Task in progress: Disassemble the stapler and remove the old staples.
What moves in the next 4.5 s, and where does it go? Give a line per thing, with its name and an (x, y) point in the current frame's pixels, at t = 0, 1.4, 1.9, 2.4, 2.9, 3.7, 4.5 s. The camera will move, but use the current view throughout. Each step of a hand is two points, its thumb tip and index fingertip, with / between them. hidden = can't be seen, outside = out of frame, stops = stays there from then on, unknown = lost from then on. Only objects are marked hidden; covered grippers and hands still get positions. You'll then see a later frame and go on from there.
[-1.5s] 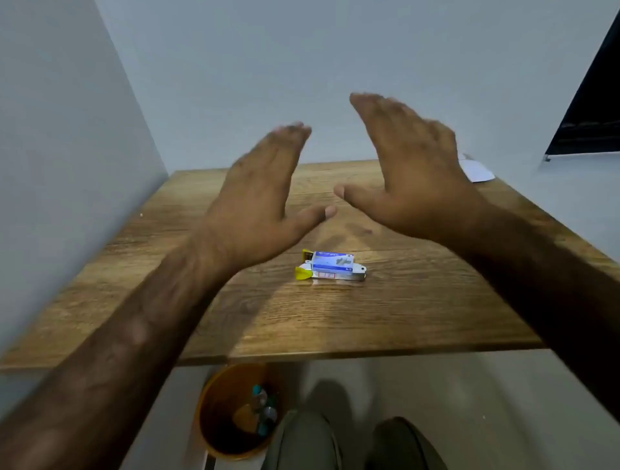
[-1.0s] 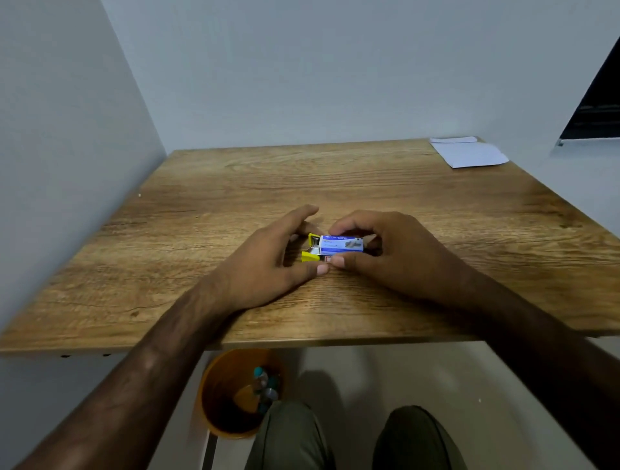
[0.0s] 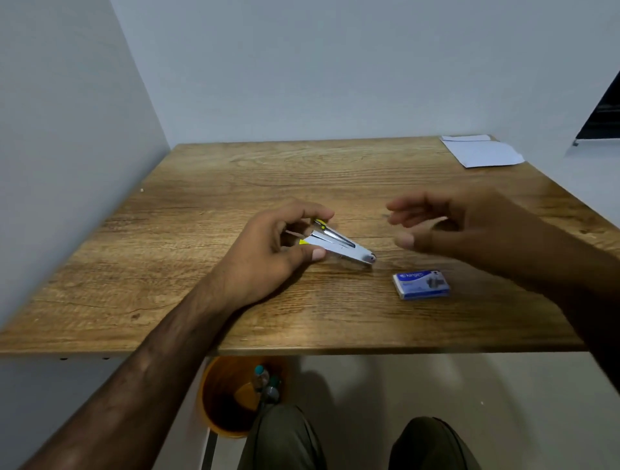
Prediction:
silver stapler with yellow tips: (337, 244) (347, 224) (347, 221) (339, 233) (334, 238) (359, 237) (360, 239)
left hand: (320, 254)/(330, 217) (342, 188)/(340, 194) (313, 177)/(321, 181) (294, 197)/(300, 200) (294, 245)/(294, 232) (371, 243)/(369, 236) (348, 236)/(354, 231)
right hand: (405, 245)/(387, 210) (343, 217)/(342, 207) (364, 211)/(363, 186) (372, 246)/(367, 214) (383, 247)/(373, 208) stops

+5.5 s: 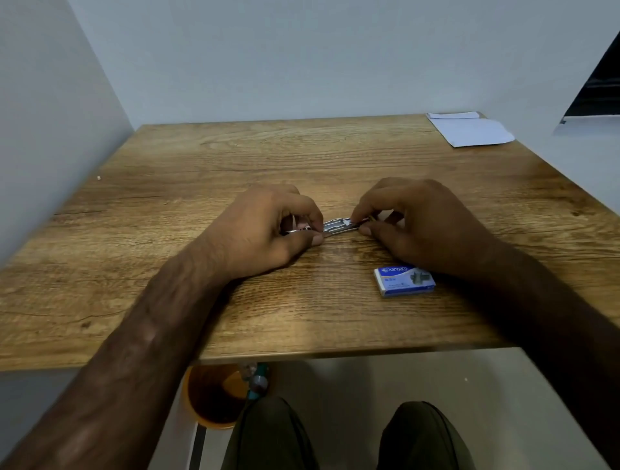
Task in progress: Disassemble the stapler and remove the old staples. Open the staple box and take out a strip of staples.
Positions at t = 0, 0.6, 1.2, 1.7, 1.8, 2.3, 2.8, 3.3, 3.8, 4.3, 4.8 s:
silver stapler with yellow tips: (329, 228) (321, 204) (335, 186) (329, 184) (332, 197) (326, 224) (318, 227) (298, 229) stops
blue staple box: (404, 280) (404, 280) (404, 280) (404, 280) (404, 280) (404, 280) (404, 280) (404, 280) (402, 280) (402, 281) (422, 279)
short strip of staples: hidden hidden (340, 197) (385, 194) (385, 207) (459, 245) (497, 265) hidden hidden hidden hidden
left hand: (320, 237)/(323, 230) (314, 217)/(310, 216) (314, 192)/(300, 209) (315, 205)/(317, 198) (325, 215)/(322, 211) (313, 233)/(313, 224) (313, 236)/(322, 203) (379, 303)/(368, 254) (391, 299)/(375, 271) (388, 306)/(368, 277) (377, 302)/(356, 271)
right hand: (363, 229)/(354, 222) (386, 185)/(371, 159) (335, 221)/(314, 201) (370, 202)/(365, 198) (373, 217)/(369, 211) (456, 253)/(451, 238) (505, 280)/(481, 249) (442, 300)/(424, 257) (420, 298)/(420, 259) (425, 290)/(418, 261) (450, 289)/(438, 254)

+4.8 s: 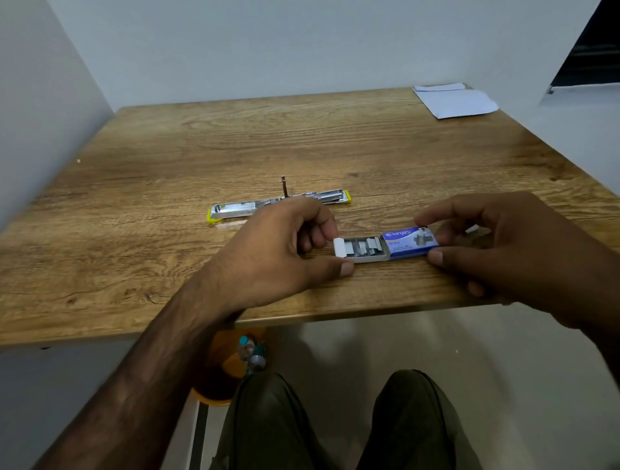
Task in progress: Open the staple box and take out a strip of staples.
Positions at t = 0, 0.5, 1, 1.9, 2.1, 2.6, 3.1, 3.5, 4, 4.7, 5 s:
blue staple box: (399, 244) (370, 246) (353, 251) (345, 252) (344, 252) (387, 255) (403, 254) (404, 254) (393, 244) (384, 244) (372, 248)
short strip of staples: hidden hidden hidden hidden hidden (353, 229) (401, 198) (434, 191) hidden hidden hidden
left hand: (356, 268)/(336, 239) (356, 267)/(340, 237) (351, 263)/(353, 231) (353, 269)/(343, 238) (355, 270)/(343, 238) (354, 267)/(343, 238) (356, 262)/(355, 233) (356, 261)/(352, 234) (347, 259)/(344, 231) (350, 259)/(343, 239) (352, 260)/(344, 239)
right hand: (427, 253)/(415, 218) (361, 238)/(353, 233) (352, 251)/(339, 243) (338, 249)/(341, 240) (339, 247)/(345, 231) (357, 221)/(353, 231) (408, 191)/(397, 204) (453, 193)/(430, 182) (412, 255)/(406, 223) (403, 253)/(395, 228) (377, 259)/(376, 235)

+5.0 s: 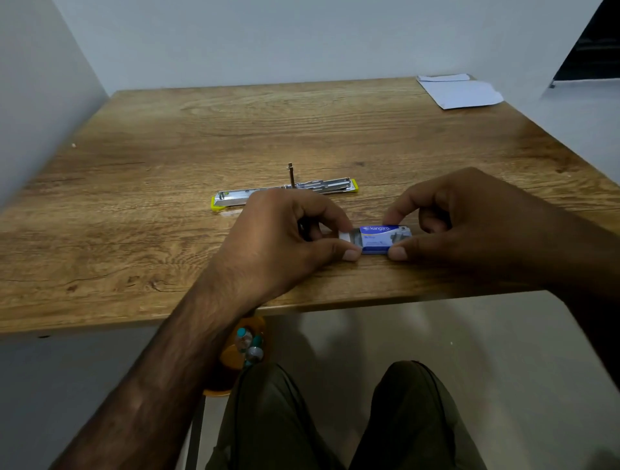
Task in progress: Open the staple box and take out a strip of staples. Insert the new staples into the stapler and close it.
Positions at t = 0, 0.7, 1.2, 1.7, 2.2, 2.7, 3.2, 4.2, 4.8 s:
silver stapler with yellow tips: (285, 189) (285, 189) (285, 189) (299, 189) (302, 188) (296, 189) (292, 189) (304, 187) (304, 187)
blue staple box: (381, 238) (363, 238) stops
short strip of staples: hidden hidden (378, 160) (323, 150) (326, 165) (320, 179) (314, 184) hidden hidden
left hand: (360, 250)/(353, 229) (360, 263)/(350, 222) (321, 191)/(308, 186) (312, 192)/(295, 160) (314, 187)/(300, 182) (312, 187)/(294, 184) (313, 188)/(295, 184) (308, 187)/(296, 181) (309, 187)/(298, 178)
right hand: (386, 250)/(385, 226) (365, 251)/(359, 226) (379, 161)/(352, 163) (330, 148)/(327, 143) (333, 167)/(326, 158) (328, 186)/(322, 168) (319, 192)/(315, 177) (358, 180)/(324, 182) (364, 183)/(343, 165)

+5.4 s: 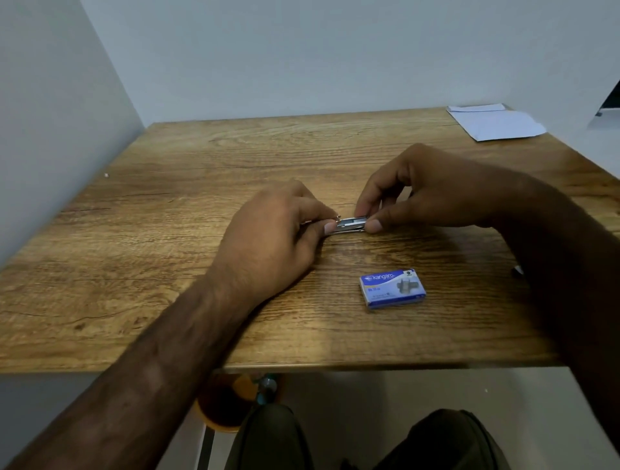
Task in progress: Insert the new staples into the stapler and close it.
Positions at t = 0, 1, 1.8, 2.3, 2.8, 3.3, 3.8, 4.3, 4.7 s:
silver stapler with yellow tips: (342, 225) (316, 206) (316, 196) (314, 200) (318, 201) (318, 202) (316, 200) (321, 199) (326, 212)
left hand: (334, 219)/(339, 215) (295, 210)/(289, 204) (320, 207)/(301, 209) (321, 206)/(321, 206) (325, 202)/(330, 204) (328, 203)/(335, 204) (324, 200)/(328, 197) (324, 198)/(335, 189) (332, 205)/(348, 195)
right hand: (367, 227)/(358, 217) (380, 206)/(372, 199) (346, 197)/(332, 175) (329, 191)/(319, 163) (328, 189)/(316, 162) (326, 190)/(315, 158) (333, 188)/(324, 163) (332, 192)/(322, 164) (339, 219)/(332, 189)

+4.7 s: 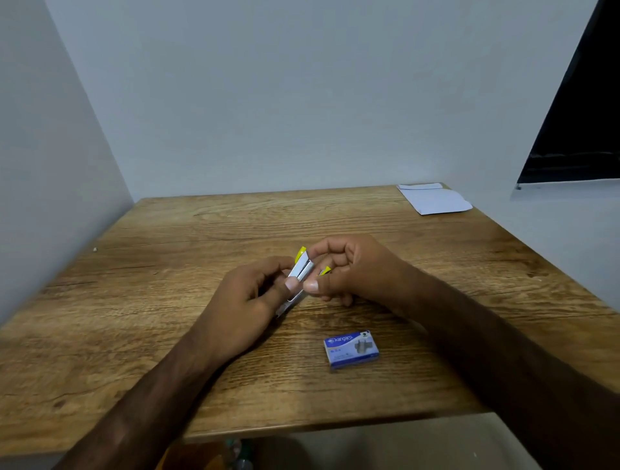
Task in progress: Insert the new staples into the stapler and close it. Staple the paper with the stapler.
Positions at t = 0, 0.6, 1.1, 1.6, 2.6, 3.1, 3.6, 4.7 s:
silver stapler with yellow tips: (297, 279) (289, 292) (295, 293) hidden hidden hidden (283, 297) (283, 297)
white paper: (433, 199) (433, 199) (433, 199) (433, 199) (431, 196) (388, 212) (334, 234) (322, 240)
left hand: (300, 277)/(313, 267) (279, 285)/(294, 286) (299, 272)/(303, 272) (401, 239)/(398, 219) (436, 219)/(422, 221) (386, 229)/(379, 234) (324, 253)/(317, 258) (296, 245)/(298, 251)
right hand: (306, 288)/(300, 262) (290, 310)/(298, 285) (305, 286)/(303, 257) (409, 233)/(403, 210) (439, 215)/(430, 216) (395, 227)/(396, 223) (355, 255)/(345, 252) (346, 247)/(338, 247)

